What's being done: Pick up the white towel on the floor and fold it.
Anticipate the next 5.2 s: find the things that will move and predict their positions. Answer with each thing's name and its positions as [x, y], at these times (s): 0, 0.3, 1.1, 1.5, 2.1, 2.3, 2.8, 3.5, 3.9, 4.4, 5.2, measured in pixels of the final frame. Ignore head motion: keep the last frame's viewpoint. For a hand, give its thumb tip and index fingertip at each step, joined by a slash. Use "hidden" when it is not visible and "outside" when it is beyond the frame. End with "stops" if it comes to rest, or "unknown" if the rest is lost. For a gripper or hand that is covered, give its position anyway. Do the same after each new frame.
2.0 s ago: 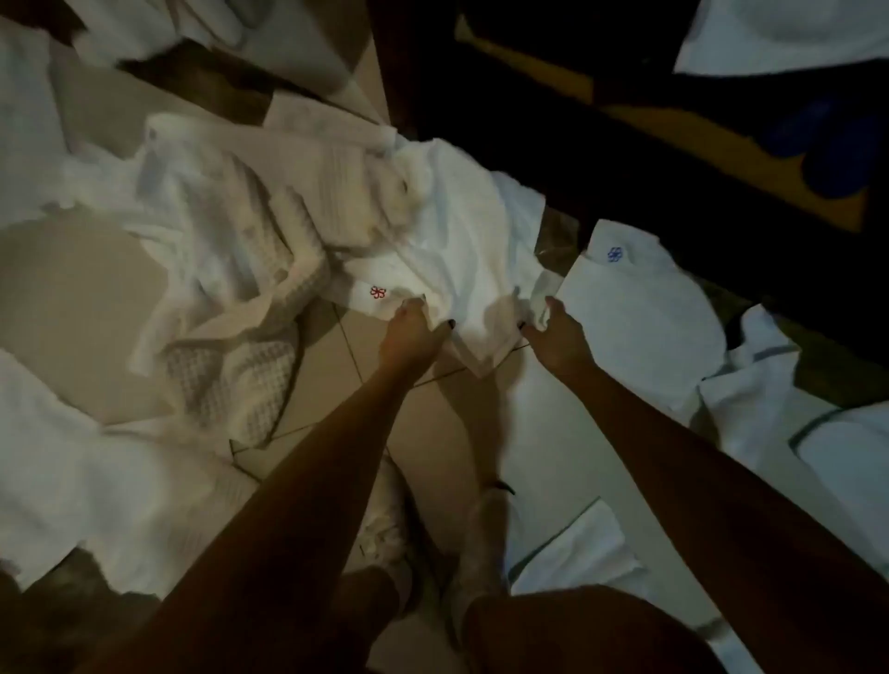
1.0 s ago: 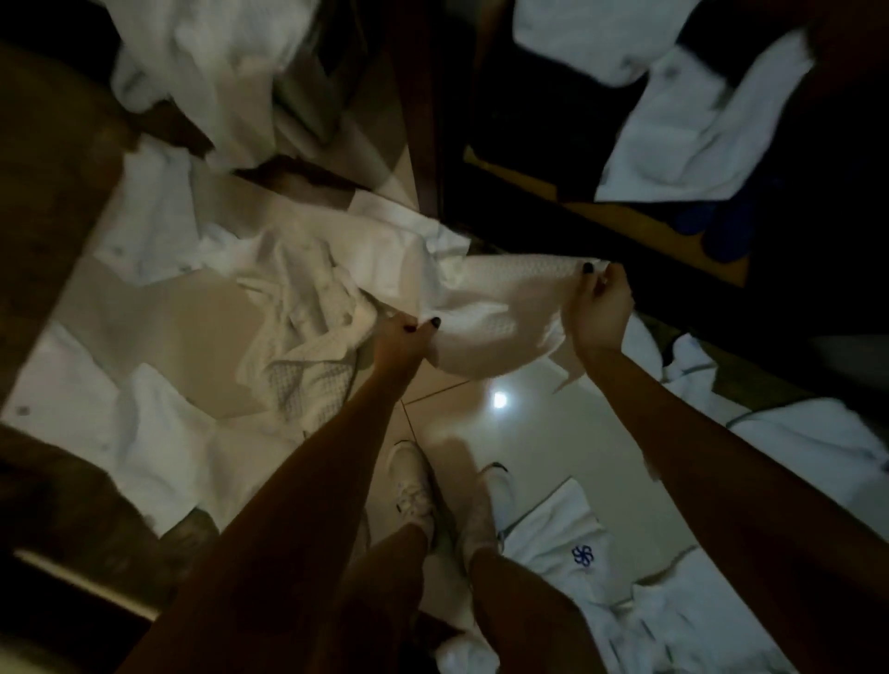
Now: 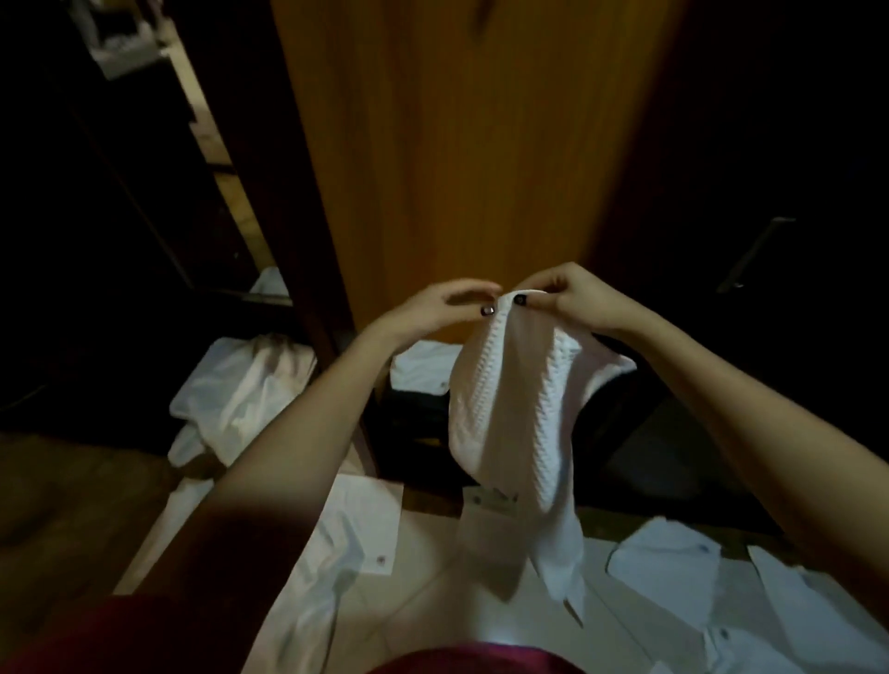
white textured towel: [517, 417] [576, 376] [508, 333] [530, 342] [527, 373] [515, 391] [524, 392] [587, 387] [593, 431] [612, 409] [570, 389]
left hand: [496, 307]/[504, 287] [559, 267]/[558, 264] [465, 173]/[463, 183] [517, 176]/[515, 174] [538, 198]/[537, 198] [539, 208]/[539, 214] [509, 202]/[498, 208] [549, 209]/[559, 214] [579, 307]/[575, 306] [616, 265]/[610, 276] [578, 248]/[561, 272]
right hand: [517, 297]/[506, 305] [595, 243]/[587, 244] [616, 277]/[605, 277] [546, 293]/[548, 279] [546, 244]/[546, 287] [549, 258]/[548, 293] [592, 237]/[579, 252] [634, 316]/[653, 317] [607, 306]/[608, 314] [633, 265]/[637, 281] [636, 285]/[641, 285]

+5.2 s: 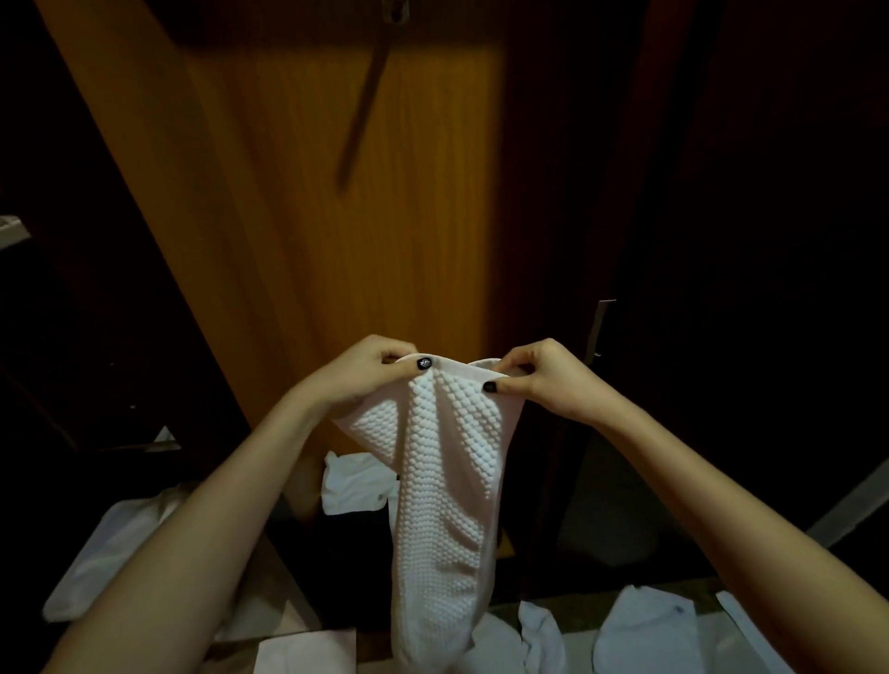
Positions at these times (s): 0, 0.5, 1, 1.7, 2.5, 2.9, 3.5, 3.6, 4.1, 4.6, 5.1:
white textured towel: [447, 493] [457, 514] [462, 480] [517, 464] [468, 464] [477, 482] [458, 478] [456, 475] [467, 462] [481, 465] [438, 462]
left hand: [429, 361]/[416, 386] [427, 386]/[408, 410] [423, 374]/[395, 385] [424, 352]/[422, 360] [406, 339]/[399, 340] [441, 336]/[445, 324] [456, 327]/[460, 304] [451, 322]/[455, 302] [448, 316]/[435, 305] [453, 310]/[444, 311] [411, 296]/[401, 296]
right hand: [484, 384]/[488, 383] [482, 383]/[489, 391] [498, 351]/[514, 357] [586, 321]/[586, 288] [546, 361]/[522, 353] [485, 372]/[484, 368] [461, 319]/[479, 320] [462, 313]/[490, 320] [476, 315]/[482, 322] [469, 304]/[482, 313] [471, 363]/[473, 360]

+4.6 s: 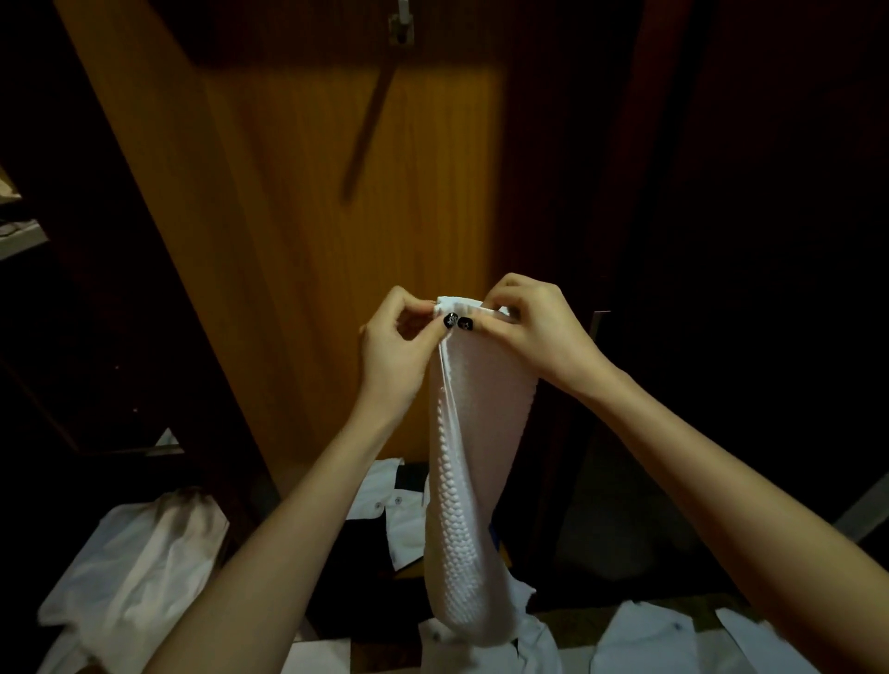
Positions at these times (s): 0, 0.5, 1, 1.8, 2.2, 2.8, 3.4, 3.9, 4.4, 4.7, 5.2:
white textured towel: [472, 466] [430, 462] [414, 438] [437, 449] [443, 441] [449, 345] [461, 357] [476, 341] [487, 360] [490, 359] [493, 372]
left hand: [448, 316]/[438, 317] [408, 302]/[398, 302] [358, 292]/[344, 286] [419, 321]/[422, 314] [417, 272]/[419, 281] [427, 391]/[408, 380] [442, 388]/[432, 381] [461, 394]/[457, 398] [479, 428]/[466, 442] [460, 461]/[443, 480] [453, 477]/[448, 489]
right hand: [463, 310]/[475, 319] [464, 367]/[465, 364] [422, 295]/[441, 289] [451, 274]/[457, 246] [457, 328]/[465, 307] [453, 252]/[489, 201] [470, 225]/[532, 165] [479, 221]/[530, 170] [510, 222]/[553, 179] [513, 228]/[548, 190] [520, 248]/[544, 214]

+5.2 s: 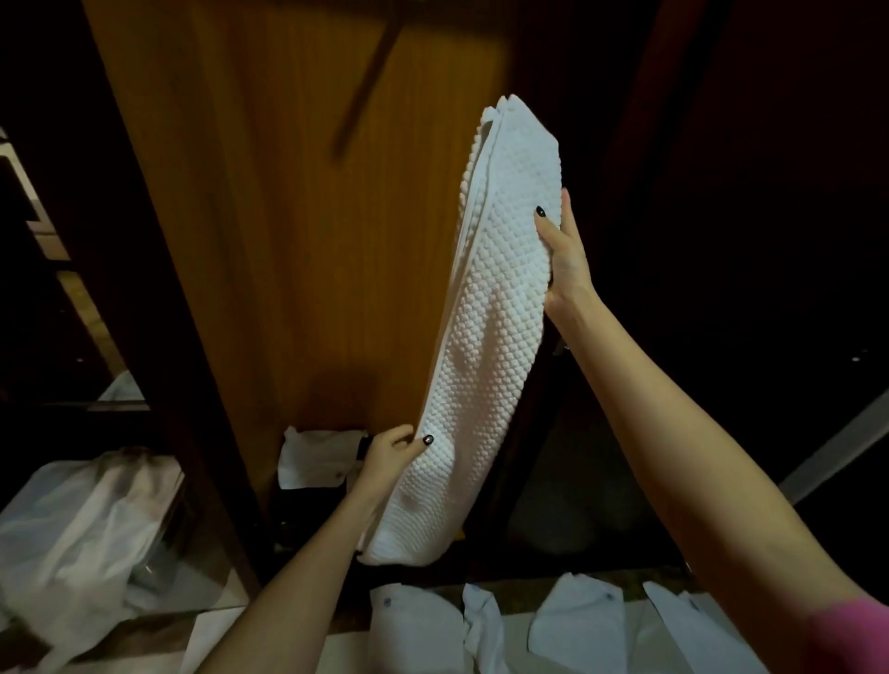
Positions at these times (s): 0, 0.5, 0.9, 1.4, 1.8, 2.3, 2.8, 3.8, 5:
white textured towel: [483, 341] [518, 340] [517, 359] [520, 332] [511, 316] [501, 306] [422, 196] outside outside
left hand: [432, 441]/[426, 452] [475, 447]/[477, 437] [461, 443]/[435, 406] [453, 457]/[432, 441] [445, 439]/[433, 440] [448, 433]/[424, 432] [321, 238]/[332, 236] outside [399, 40]/[389, 7]
right hand: [524, 220]/[548, 191] [549, 203]/[574, 155] [576, 216]/[618, 191] [575, 221]/[618, 198] [562, 209]/[603, 184] [551, 166]/[595, 139] [598, 86]/[640, 46] outside outside

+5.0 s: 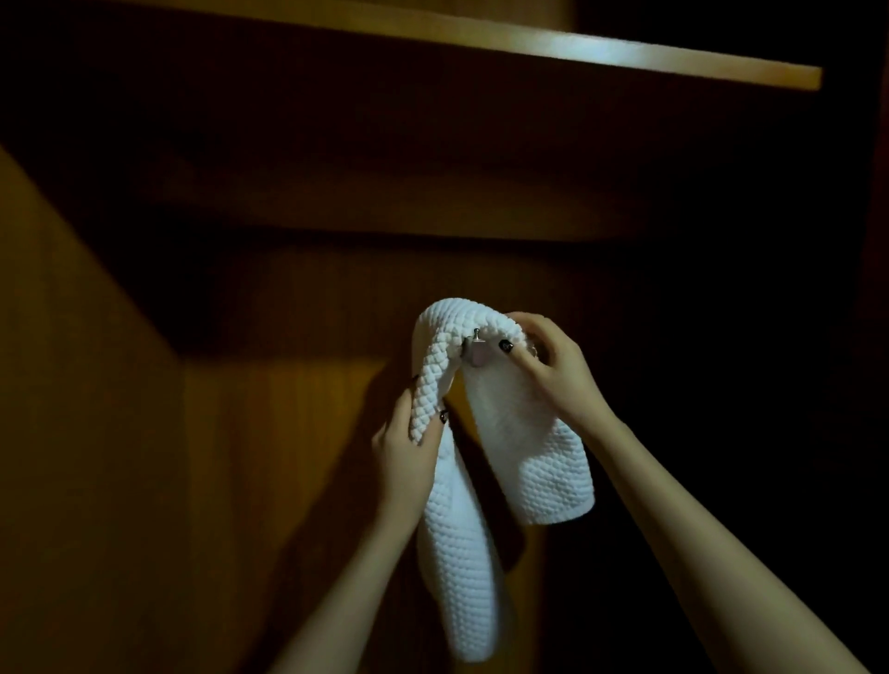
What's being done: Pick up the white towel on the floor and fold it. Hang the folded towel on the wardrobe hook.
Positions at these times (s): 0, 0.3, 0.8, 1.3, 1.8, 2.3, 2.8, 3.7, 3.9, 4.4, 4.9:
white textured towel: [456, 327] [449, 318] [457, 282] [463, 316] [466, 304] [486, 334] [479, 349] hidden hidden hidden hidden
left hand: [436, 414]/[422, 379] [388, 359]/[388, 330] [417, 291]/[421, 279] [422, 332]/[427, 298] [431, 318]/[432, 293] [421, 376]/[415, 345] [435, 400]/[428, 365] outside unknown
right hand: [507, 341]/[500, 318] [517, 331]/[515, 325] [532, 329]/[535, 326] [500, 352]/[496, 340] [484, 318]/[483, 320] [498, 374]/[487, 364] [479, 390]/[469, 376] outside unknown

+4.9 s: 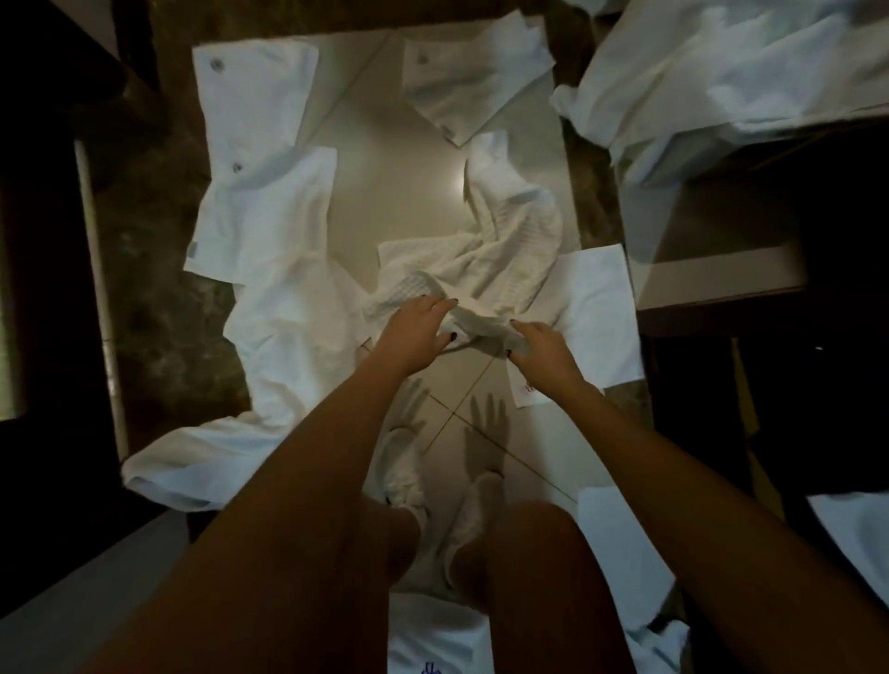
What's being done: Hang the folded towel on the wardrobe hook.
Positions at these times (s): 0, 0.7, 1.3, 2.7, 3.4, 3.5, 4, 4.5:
white textured towel with label: [479, 264] [498, 261] hidden hidden hidden hidden hidden hidden
left hand: [452, 331]/[452, 297] [501, 312]/[497, 314] unknown
right hand: [514, 351]/[512, 329] [538, 321]/[550, 333] unknown

